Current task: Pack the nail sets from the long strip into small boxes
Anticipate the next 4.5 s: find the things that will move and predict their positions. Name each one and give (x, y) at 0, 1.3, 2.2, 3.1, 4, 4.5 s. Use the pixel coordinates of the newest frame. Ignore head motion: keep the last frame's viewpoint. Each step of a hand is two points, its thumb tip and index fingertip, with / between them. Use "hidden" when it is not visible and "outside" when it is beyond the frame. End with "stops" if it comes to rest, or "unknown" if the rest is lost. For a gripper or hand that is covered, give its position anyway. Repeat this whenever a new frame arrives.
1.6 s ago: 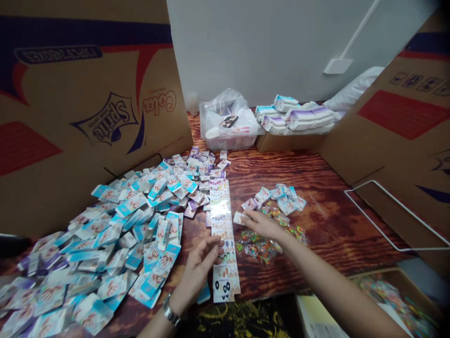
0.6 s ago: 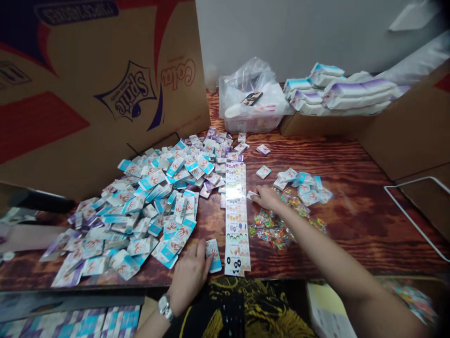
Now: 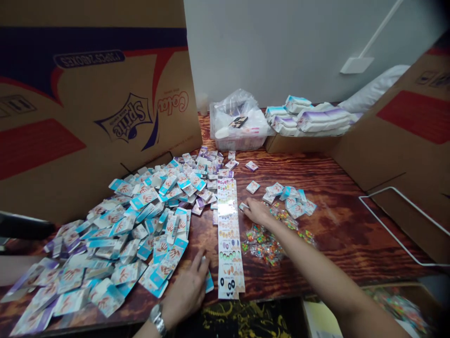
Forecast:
folded nail sticker sheet: (243, 207) (243, 216) hidden hidden hidden hidden
small blue and white box: (207, 281) (207, 240) (208, 243) (220, 235) (223, 231) (219, 232)
left hand: (197, 282)/(211, 258) (208, 229)/(220, 237) (212, 228)/(221, 242) (220, 246)/(223, 226) (221, 243)/(226, 231) (219, 242)/(219, 221)
right hand: (246, 207)/(247, 207) (239, 219)/(236, 212) (233, 241)/(218, 236) (230, 236)/(226, 235) (229, 236)/(225, 229) (225, 231)/(224, 229)

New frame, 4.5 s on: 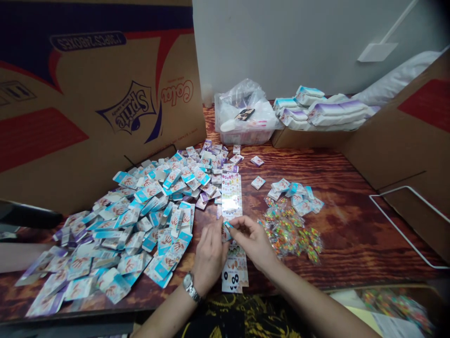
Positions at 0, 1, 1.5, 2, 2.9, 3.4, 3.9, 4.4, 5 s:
nail sticker sheet with orange designs: hidden hidden (231, 234) (238, 234) (230, 237) (263, 213) (251, 200) (259, 206) (221, 223)
small blue and white box: hidden hidden hidden hidden hidden hidden (175, 220) (166, 221) (198, 223)
left hand: (224, 238)/(225, 217) (224, 251)/(236, 238) (233, 247)/(237, 245) unknown
right hand: (230, 228)/(229, 226) (231, 224)/(225, 204) (232, 219)/(229, 217) (244, 224)/(237, 221) (237, 239)/(231, 234) (263, 213)/(262, 216) (253, 198)/(253, 196) (261, 206)/(259, 203) (228, 228)/(220, 223)

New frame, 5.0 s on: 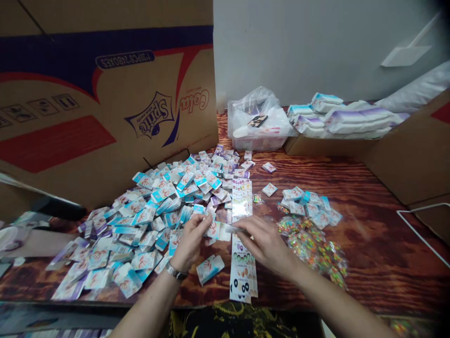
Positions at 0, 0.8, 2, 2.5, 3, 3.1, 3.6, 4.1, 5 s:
small blue and white box: (210, 226) (227, 239) (232, 241) (235, 244) (240, 241) (240, 242) (234, 240) (236, 242) (238, 242)
left hand: (212, 216)/(210, 222) (226, 236)/(226, 228) (227, 251)/(234, 229) (230, 252)/(238, 231) (231, 251)/(240, 236) (231, 250)/(241, 237) (230, 250)/(231, 228) (233, 250)/(236, 229) (236, 247)/(234, 225)
right hand: (240, 233)/(232, 228) (240, 240)/(235, 238) (244, 251)/(233, 245) (244, 246)/(236, 244) (245, 242)/(243, 237) (245, 242)/(241, 241) (240, 239)/(238, 237) (243, 239)/(238, 238) (246, 254)/(239, 238)

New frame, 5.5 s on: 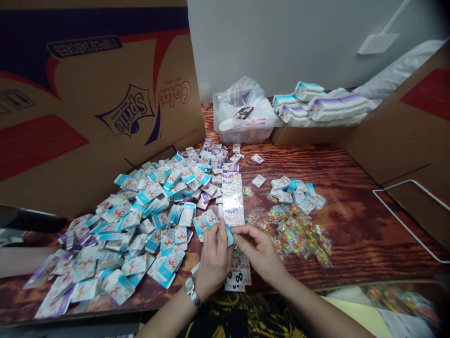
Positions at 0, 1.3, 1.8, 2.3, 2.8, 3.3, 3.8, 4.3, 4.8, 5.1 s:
small blue and white box: (229, 236) (231, 246) (229, 246) (231, 248) (233, 228) (254, 192) (254, 202) (234, 226) (236, 222) hidden
left hand: (229, 243)/(225, 221) (230, 255)/(232, 231) (230, 254)/(229, 229) (228, 254)/(232, 232) (232, 240)/(232, 216) (242, 239)/(242, 215) (247, 236)/(234, 206) (229, 236)/(232, 211) (230, 238)/(226, 210) (207, 228)/(209, 216)
right hand: (235, 237)/(231, 233) (235, 256)/(235, 239) (233, 248)/(233, 237) (231, 247)/(234, 237) (235, 234)/(230, 222) (273, 189)/(264, 180) (257, 206)/(249, 189) (240, 227)/(235, 216) (244, 223)/(241, 211) (254, 202)/(256, 183)

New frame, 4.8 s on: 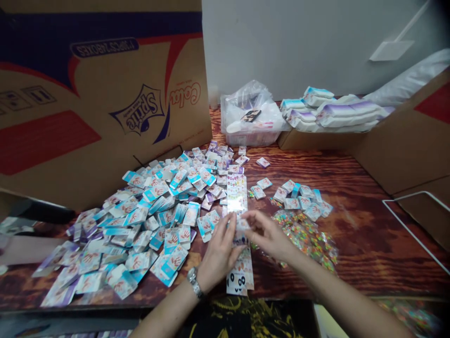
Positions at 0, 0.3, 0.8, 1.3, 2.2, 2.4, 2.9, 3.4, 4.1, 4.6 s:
nail sticker sheet with purple designs: hidden hidden (237, 234) (228, 240) (238, 240) (243, 222) (261, 188) (253, 194) (252, 196) (247, 204)
left hand: (234, 240)/(232, 213) (211, 230)/(214, 217) (231, 242)/(232, 230) (227, 226)/(234, 226) (235, 242)/(235, 240) (234, 239)/(230, 233) (228, 239)/(229, 236) (208, 229)/(210, 222) (211, 229)/(224, 221) (206, 233)/(215, 228)
right hand: (249, 226)/(246, 214) (259, 206)/(262, 186) (234, 224)/(229, 215) (245, 256)/(231, 255) (238, 244)/(235, 237) (246, 219)/(246, 221) (262, 188)/(262, 190) (254, 196)/(254, 194) (252, 200)/(252, 195) unknown

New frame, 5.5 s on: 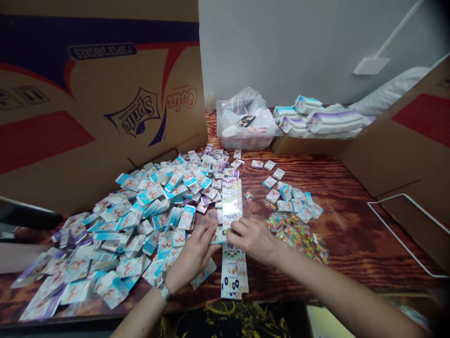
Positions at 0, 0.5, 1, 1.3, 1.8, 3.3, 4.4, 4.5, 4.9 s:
small blue and white box: (217, 235) (222, 237) (223, 235) (227, 238) (224, 234) hidden hidden hidden hidden
nail sticker sheet with green and purple designs: hidden hidden hidden hidden hidden (234, 246) (224, 245) (224, 249) (226, 249)
left hand: (218, 244)/(222, 227) (221, 245)/(223, 225) (220, 242)/(222, 222) (224, 245)/(229, 227) (221, 244)/(223, 225) (230, 261)/(235, 245) (230, 239)/(231, 234) (224, 234)/(227, 231) (228, 238)/(227, 232)
right hand: (233, 233)/(232, 239) (232, 235)/(227, 234) (233, 236)/(228, 231) (235, 235)/(230, 231) (229, 234)/(226, 230) (231, 228)/(226, 207) (235, 247)/(221, 246) (232, 261)/(219, 262) (231, 264)/(223, 266)

